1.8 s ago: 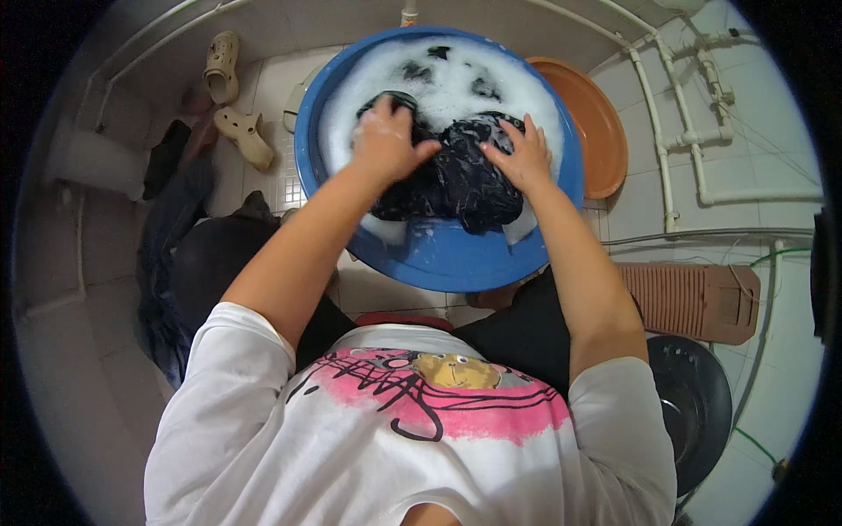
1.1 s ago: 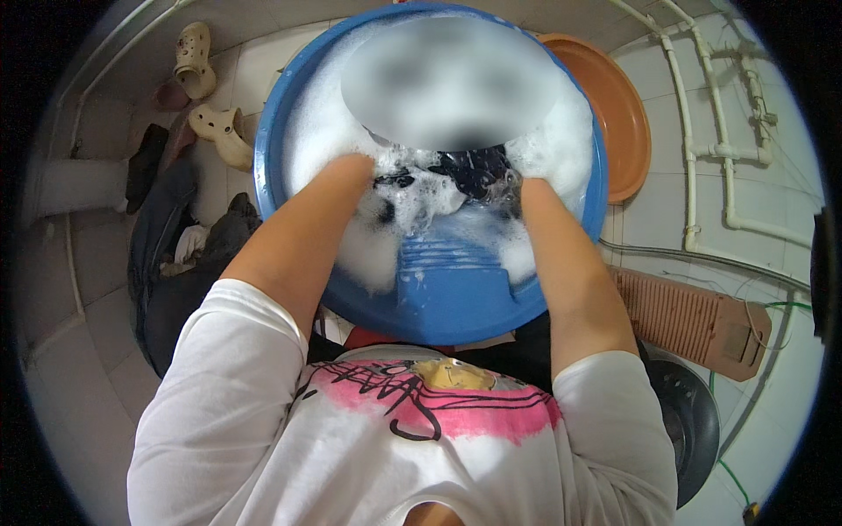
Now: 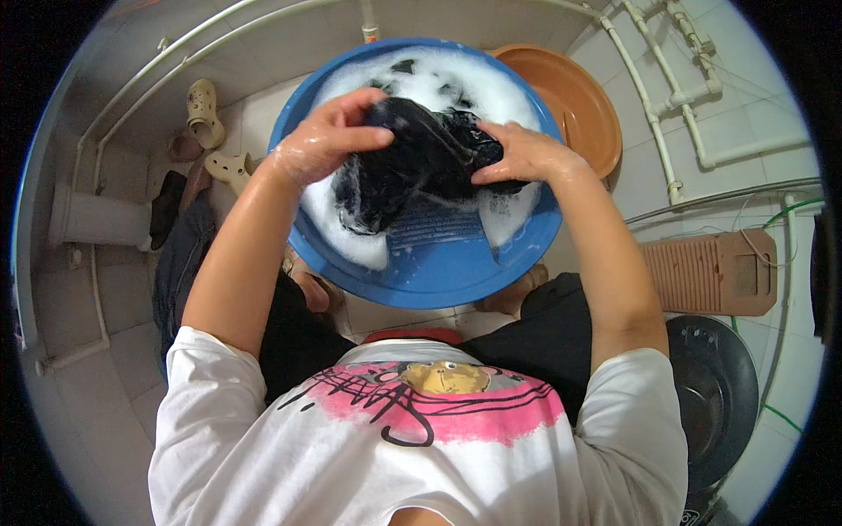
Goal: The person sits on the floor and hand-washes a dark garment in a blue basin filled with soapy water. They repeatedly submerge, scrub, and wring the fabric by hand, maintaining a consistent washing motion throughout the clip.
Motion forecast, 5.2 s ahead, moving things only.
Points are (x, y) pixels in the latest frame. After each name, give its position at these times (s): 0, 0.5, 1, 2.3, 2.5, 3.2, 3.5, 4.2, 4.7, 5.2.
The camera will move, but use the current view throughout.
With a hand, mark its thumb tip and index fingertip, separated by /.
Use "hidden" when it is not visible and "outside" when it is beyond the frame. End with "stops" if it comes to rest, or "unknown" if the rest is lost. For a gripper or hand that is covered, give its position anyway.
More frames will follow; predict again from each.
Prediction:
dark wet garment: (410, 155) (429, 162) (430, 176) (424, 162) (418, 153) (447, 168) (445, 182) (439, 161) (425, 178) (438, 175)
left hand: (388, 140)/(401, 116) (394, 141)/(388, 144) (407, 137)/(407, 142) (392, 103)/(410, 116) (389, 103)/(377, 95) (401, 126)/(411, 124) (414, 127)/(431, 127) (399, 101)/(417, 110) (408, 134)/(402, 125) (432, 119)/(450, 123)
right hand: (486, 181)/(485, 129) (464, 119)/(478, 114) (484, 155)/(490, 157) (441, 102)/(450, 117) (446, 119)/(453, 114) (364, 182)/(375, 166) (411, 130)/(417, 130) (459, 99)/(466, 109) (447, 145)/(457, 136) (434, 111)/(443, 121)

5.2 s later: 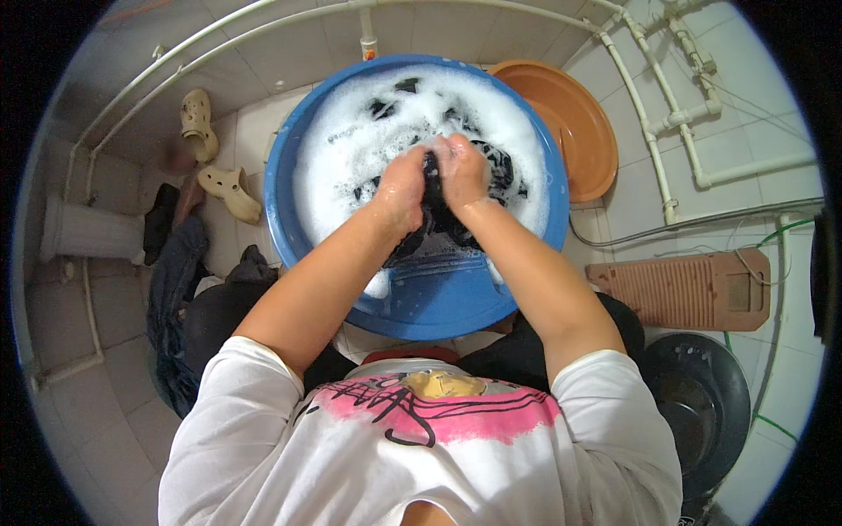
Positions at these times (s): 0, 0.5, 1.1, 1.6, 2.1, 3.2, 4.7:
dark wet garment: (434, 204) (449, 208) (416, 198) (418, 192) (414, 189) (415, 158) (419, 185)
left hand: (427, 144)/(444, 148) (396, 159)/(399, 175) (364, 184)/(358, 176) (415, 170)/(415, 156) (370, 129)/(399, 142) (376, 92)/(383, 94) (390, 140)/(416, 149)
right hand: (429, 139)/(438, 148) (363, 207)/(378, 210) (464, 185)/(472, 176) (445, 125)/(449, 137) (367, 198)/(367, 156) (462, 120)/(486, 112) (380, 188)/(396, 183)

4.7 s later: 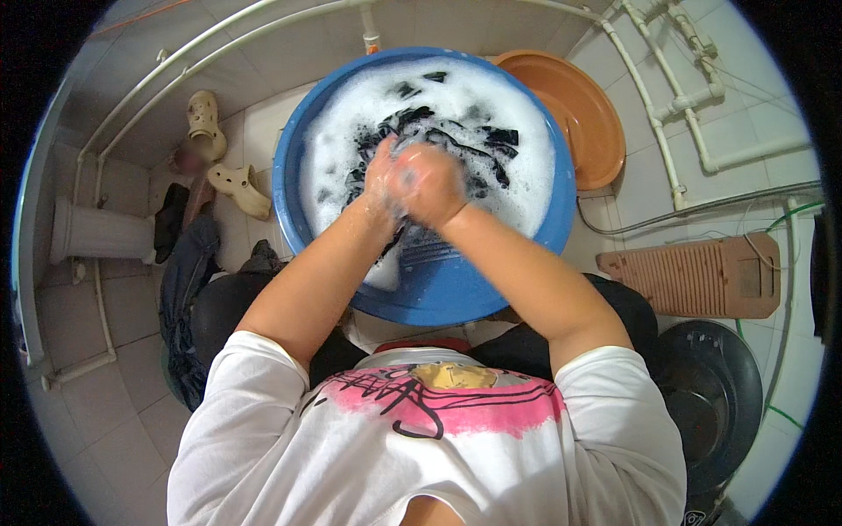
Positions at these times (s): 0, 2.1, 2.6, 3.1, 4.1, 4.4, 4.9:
dark wet garment: (428, 171) (417, 195) (441, 183) (447, 163) (442, 180) (440, 200) (435, 197)
left hand: (398, 128)/(424, 137) (401, 180)/(378, 158) (446, 246)/(437, 197) (411, 173)/(385, 132) (401, 102)/(401, 112) (435, 165)/(430, 142) (413, 145)/(409, 137)
right hand: (389, 173)/(404, 168) (449, 172)/(459, 176) (483, 172)/(496, 162) (602, 106)/(582, 87) (496, 133)/(494, 119) (444, 156)/(465, 138) (446, 150)/(456, 141)

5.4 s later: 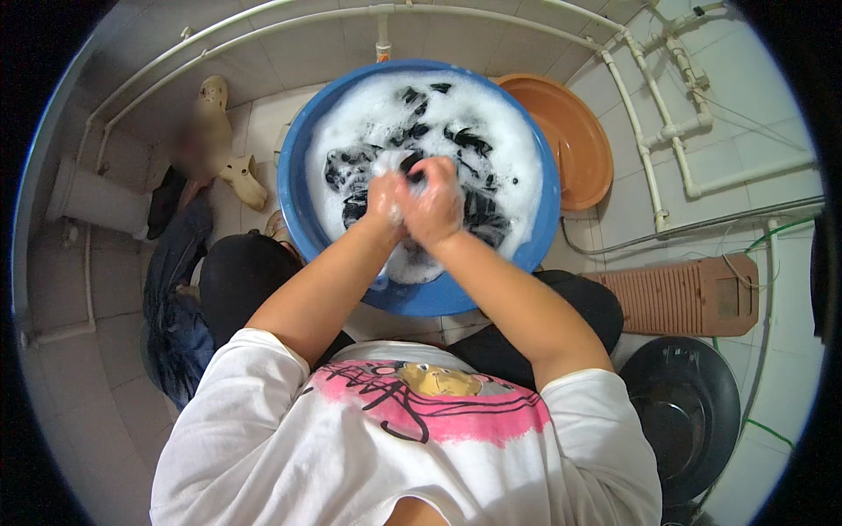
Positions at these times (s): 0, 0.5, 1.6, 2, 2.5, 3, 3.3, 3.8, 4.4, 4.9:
dark wet garment: (428, 204) (438, 229) (432, 203) (423, 204) (451, 219) (436, 236) (429, 235) (429, 239) (442, 225) (429, 234)
left hand: (402, 158)/(413, 165) (425, 180)/(441, 187) (405, 153)/(407, 153) (383, 145)/(403, 157) (406, 175)/(412, 191) (423, 190)/(437, 194) (408, 171)/(425, 183) (424, 186)/(436, 194) (404, 183)/(416, 195) (413, 169)/(427, 184)
right hand: (401, 180)/(417, 170) (434, 166)/(442, 167) (454, 170)/(466, 169) (447, 169)/(453, 155) (394, 205)/(409, 218) (435, 166)/(439, 186) (417, 178)/(423, 197) (430, 176)/(437, 196) (390, 223)/(405, 233) (426, 173)/(431, 184)

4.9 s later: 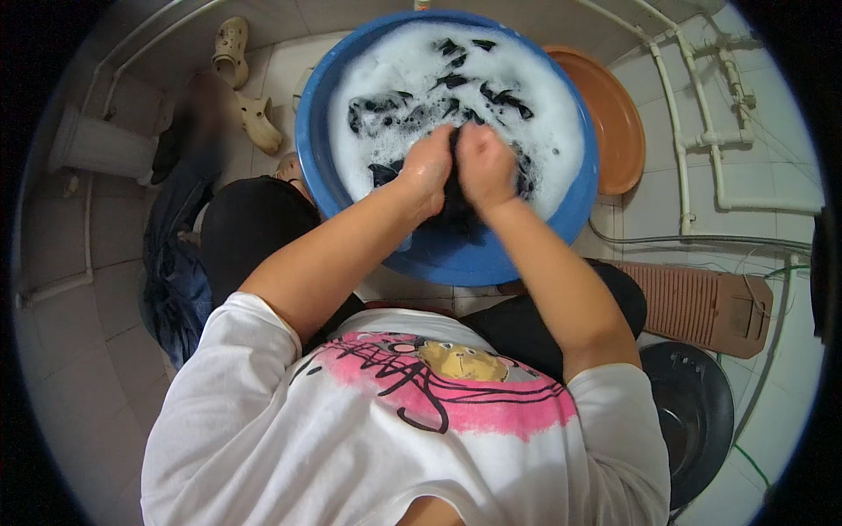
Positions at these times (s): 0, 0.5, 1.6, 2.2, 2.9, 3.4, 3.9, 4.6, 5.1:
dark wet garment: (458, 195) (476, 160) (470, 187) (472, 164) (475, 197) (496, 184) (482, 163) (461, 157) (469, 176)
left hand: (448, 122)/(460, 141) (446, 139)/(437, 118) (464, 131)/(479, 140) (470, 92)/(473, 106) (460, 117)/(481, 131) (430, 114)/(442, 135) (437, 152)/(429, 129) (441, 131)/(431, 119) (449, 113)/(470, 122)
right hand: (464, 128)/(467, 142) (494, 144)/(505, 150) (473, 123)/(478, 125) (498, 120)/(504, 91) (460, 123)/(476, 140) (408, 168)/(421, 171) (533, 98)/(541, 113) (495, 155)/(512, 148) (443, 148)/(460, 135)

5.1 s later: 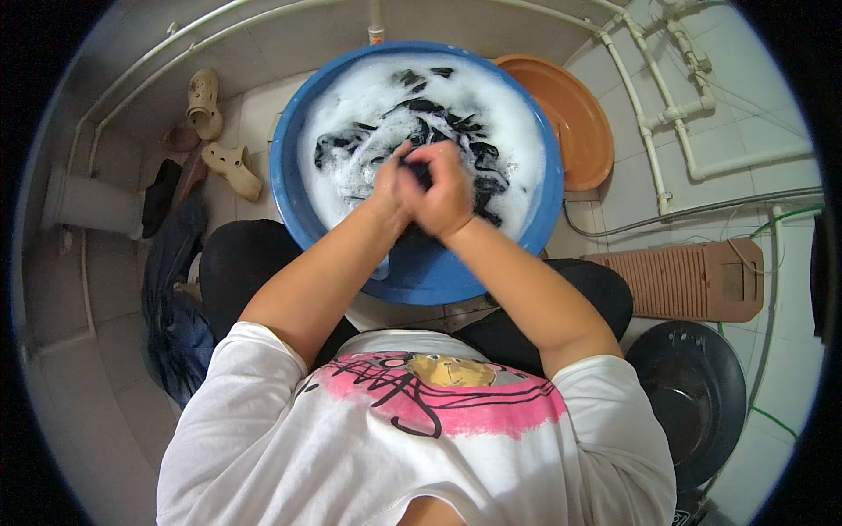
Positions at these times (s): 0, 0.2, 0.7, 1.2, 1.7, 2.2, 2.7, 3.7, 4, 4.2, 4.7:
dark wet garment: (434, 197) (431, 201) (443, 212) (428, 212) (418, 181) (445, 202) (456, 193) (425, 171) (455, 197) (455, 202) (437, 194)
left hand: (407, 140)/(428, 145) (404, 139)/(425, 149) (442, 202)/(425, 219) (399, 169)/(395, 175) (384, 115)/(391, 117) (404, 138)/(416, 146) (479, 242)/(447, 244) (366, 110)/(397, 114) (388, 134)/(401, 144) (402, 133)/(412, 157) (423, 117)/(424, 112)
right hand: (404, 175)/(417, 160) (400, 167)/(416, 161) (450, 144)/(461, 164) (455, 177)/(472, 161) (428, 145)/(422, 118) (406, 153)/(417, 159) (468, 141)/(465, 129) (438, 133)/(446, 99) (381, 182)/(389, 173) (394, 165)/(403, 167) (435, 144)/(439, 142)

